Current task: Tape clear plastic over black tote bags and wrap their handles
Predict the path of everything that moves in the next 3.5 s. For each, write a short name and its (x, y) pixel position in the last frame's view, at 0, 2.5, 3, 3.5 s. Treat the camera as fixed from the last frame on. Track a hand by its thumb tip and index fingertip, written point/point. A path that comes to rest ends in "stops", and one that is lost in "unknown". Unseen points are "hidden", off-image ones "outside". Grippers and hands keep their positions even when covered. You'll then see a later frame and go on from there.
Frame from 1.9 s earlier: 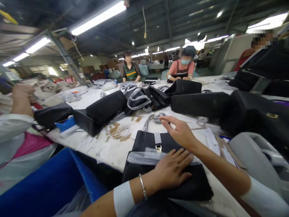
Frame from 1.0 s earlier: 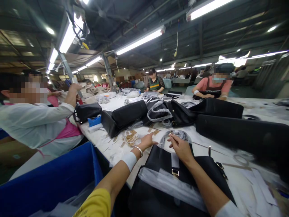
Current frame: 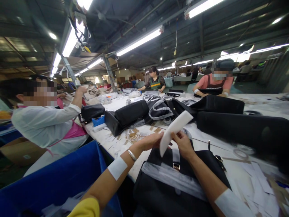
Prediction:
black tote bag with gold buckle: (181, 180) hidden (171, 164) (175, 166)
white wrapping strip: (174, 130) hidden (145, 166) (149, 163)

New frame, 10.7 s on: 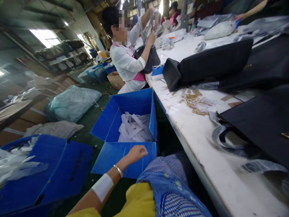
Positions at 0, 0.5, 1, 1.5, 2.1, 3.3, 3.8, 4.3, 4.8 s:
black tote bag with plastic-wrapped handles: (262, 127) (262, 127) outside outside outside hidden (268, 213) (257, 201) (241, 163)
blue flap box of wrapping strips: (129, 127) (128, 131) (136, 107) stops
left hand: (148, 153)/(146, 154) (136, 170)/(138, 171) (157, 138)/(156, 135) (222, 115)/(222, 107) outside/(282, 129) outside (185, 160)/(198, 152) (202, 157)/(199, 134) (216, 135)/(208, 132)

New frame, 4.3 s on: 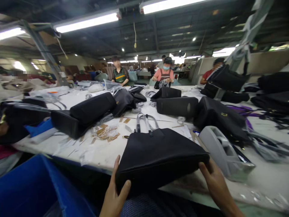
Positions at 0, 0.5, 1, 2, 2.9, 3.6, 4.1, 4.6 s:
black tote bag with plastic-wrapped handles: (160, 158) (148, 147) (148, 148) (156, 150) (150, 145) (157, 148) (148, 142) (142, 139)
left hand: (125, 168)/(117, 154) (125, 144)/(123, 147) (124, 145)/(121, 145) (149, 157)/(150, 144) (147, 157)/(147, 144) (134, 136)/(135, 132) (111, 129)/(114, 127) (102, 120)/(101, 118)
right hand: (197, 159)/(196, 150) (178, 146)/(182, 136) (178, 141)/(180, 135) (169, 135)/(168, 128) (127, 120)/(126, 121) (136, 116)/(134, 118) (131, 121)/(129, 124) (130, 123)/(129, 125)

